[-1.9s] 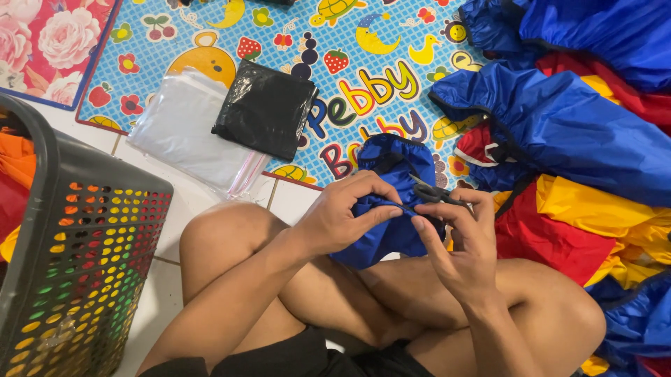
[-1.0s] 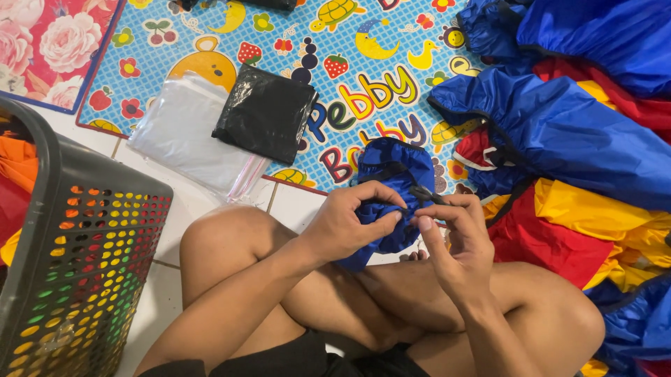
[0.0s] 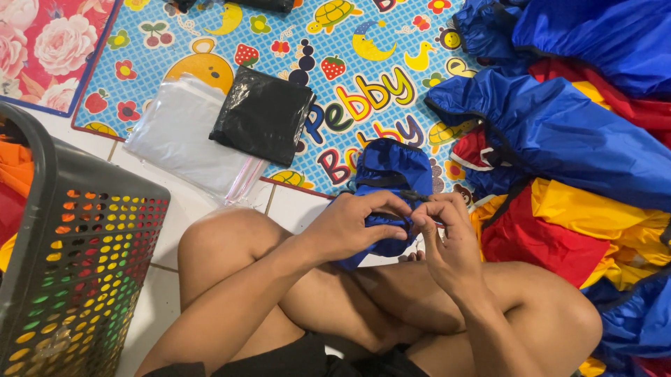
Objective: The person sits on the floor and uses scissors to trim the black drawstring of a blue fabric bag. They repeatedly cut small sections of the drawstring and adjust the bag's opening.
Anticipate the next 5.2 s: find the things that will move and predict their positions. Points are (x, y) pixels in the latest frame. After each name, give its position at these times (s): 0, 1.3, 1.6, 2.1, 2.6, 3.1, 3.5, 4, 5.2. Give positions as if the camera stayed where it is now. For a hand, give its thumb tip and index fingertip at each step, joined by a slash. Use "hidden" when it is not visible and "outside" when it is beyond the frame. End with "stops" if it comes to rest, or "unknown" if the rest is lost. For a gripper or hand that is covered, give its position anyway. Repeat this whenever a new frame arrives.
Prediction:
blue fabric bag with black trim: (390, 197) (384, 208) (382, 208) (380, 209) (381, 209) (385, 210) (386, 210) (388, 209) (374, 212)
black-handled scissors: (421, 198) (435, 210) (433, 202) (433, 209) (459, 232) (433, 249) (426, 252) (426, 252) (422, 205)
left hand: (407, 233)/(409, 212) (390, 208)/(393, 205) (369, 204)/(370, 199) (375, 210)/(378, 206) (381, 220)/(376, 219) (382, 222)/(378, 221) (386, 225)/(382, 225) (388, 229)/(384, 229) (334, 159)/(330, 180)
right hand: (420, 214)/(417, 218) (447, 216)/(433, 202) (456, 224)/(451, 202) (469, 223)/(442, 235) (455, 263)/(455, 213) (449, 270)/(435, 229) (442, 271)/(428, 239) (442, 269)/(426, 239) (414, 249)/(419, 235)

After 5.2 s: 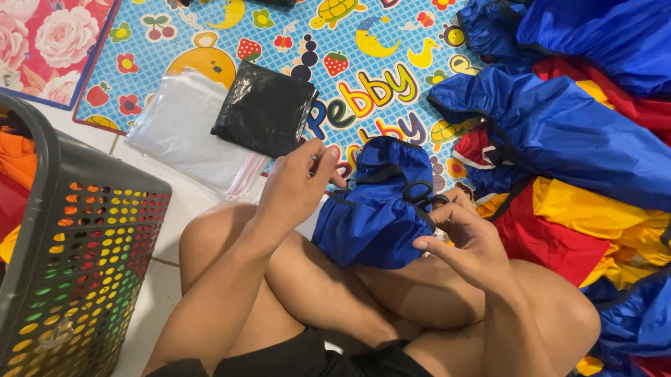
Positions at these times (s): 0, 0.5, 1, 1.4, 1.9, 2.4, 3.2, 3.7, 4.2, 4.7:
blue fabric bag with black trim: (377, 207) (393, 212) (395, 208) (401, 209) (401, 205) (401, 206) (392, 209) (395, 208) (390, 209) (387, 211)
black-handled scissors: (426, 201) (421, 207) (431, 196) (444, 193) (454, 187) (450, 190) (442, 188) (441, 188) (429, 197) (438, 187)
left hand: (338, 153)/(334, 175) (404, 207)/(406, 204) (396, 231)/(396, 221) (395, 244)/(393, 218) (378, 209)/(381, 213) (387, 234)/(392, 204) (377, 192)/(377, 202) (387, 222)/(390, 216) (384, 211)/(380, 212) (383, 198)/(377, 203)
right hand: (416, 245)/(422, 231) (412, 239)/(410, 224) (423, 232)/(425, 222) (437, 229)/(441, 224) (450, 222)/(454, 220) (452, 225)/(456, 224) (436, 224)/(440, 220) (436, 224)/(441, 218) (427, 232)/(432, 224) (460, 198)/(465, 168)

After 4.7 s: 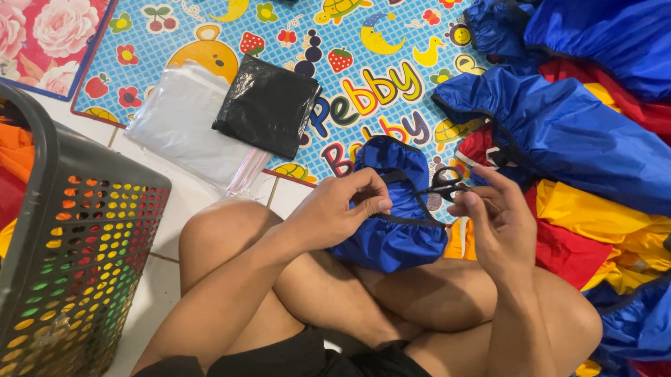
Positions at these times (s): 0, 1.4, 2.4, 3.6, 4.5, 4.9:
blue fabric bag with black trim: (395, 209) (386, 214) (383, 215) (380, 211) (397, 213) (389, 213)
black-handled scissors: (446, 186) (433, 227) (421, 233) (428, 190) (449, 188) (468, 191)
left hand: (392, 196)/(385, 202) (389, 200)/(381, 205) (390, 202)/(381, 207) (331, 151)/(325, 153) (399, 241)/(386, 228) (377, 191)/(365, 203)
right hand: (468, 198)/(474, 168) (442, 258)/(438, 214) (436, 253)/(424, 222) (426, 237)/(425, 234) (449, 241)/(443, 234) (456, 220)/(450, 223)

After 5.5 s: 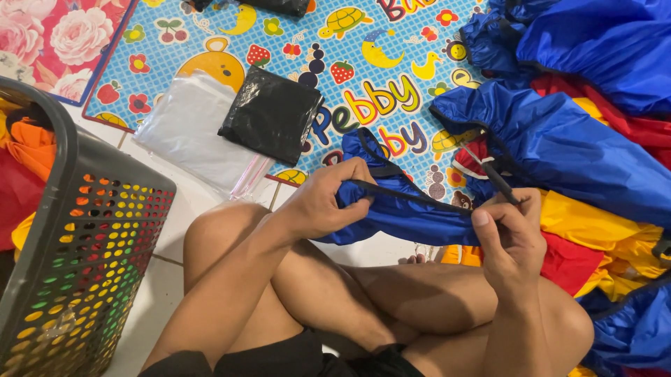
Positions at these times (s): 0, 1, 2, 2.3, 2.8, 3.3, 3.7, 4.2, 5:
blue fabric bag with black trim: (398, 209) (391, 216) (395, 230) (388, 224) (385, 206) (375, 222) (372, 240) (395, 235) (389, 239)
black-handled scissors: (495, 178) (472, 185) (436, 187) (474, 179) (518, 173) (463, 178) (419, 182) (469, 178) (415, 195)
left hand: (370, 200)/(357, 199) (379, 191)/(363, 207) (390, 223)/(387, 224) (377, 193)/(370, 210) (338, 168)/(335, 181) (388, 194)/(376, 206) (406, 209)/(388, 221) (393, 203)/(378, 214) (405, 205)/(397, 217)
right hand: (481, 211)/(475, 221) (463, 217)/(458, 226) (440, 214)/(428, 222) (474, 208)/(460, 214) (511, 207)/(499, 221) (454, 201)/(452, 206) (413, 210)/(410, 216) (461, 209)/(461, 222) (408, 223)/(406, 210)

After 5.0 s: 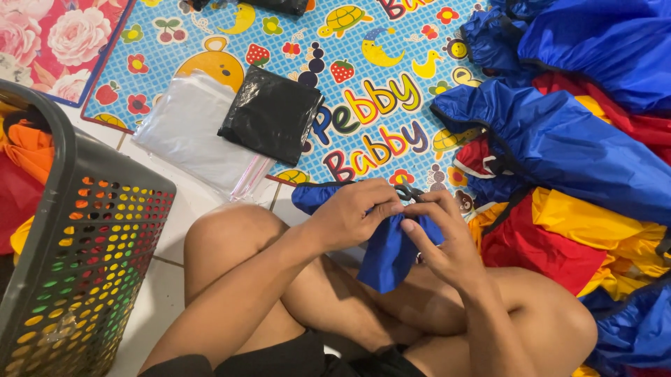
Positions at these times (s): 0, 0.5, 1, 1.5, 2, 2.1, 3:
blue fabric bag with black trim: (386, 239) (395, 229) (411, 241) (393, 235) (385, 242) (384, 241) (402, 230)
black-handled scissors: (412, 194) (431, 176) (423, 187) (454, 182) (455, 186) (458, 187) (498, 183)
left hand: (401, 204)/(394, 216) (377, 178)/(372, 168) (409, 218)/(399, 221) (383, 194)/(371, 205) (381, 216)/(378, 195) (375, 215)/(377, 195) (360, 183)/(353, 200)
right hand: (406, 222)/(403, 209) (424, 210)/(420, 208) (441, 217)/(427, 225) (449, 219)/(444, 227) (439, 229)/(440, 219) (443, 231)/(445, 220) (494, 221)/(491, 226)

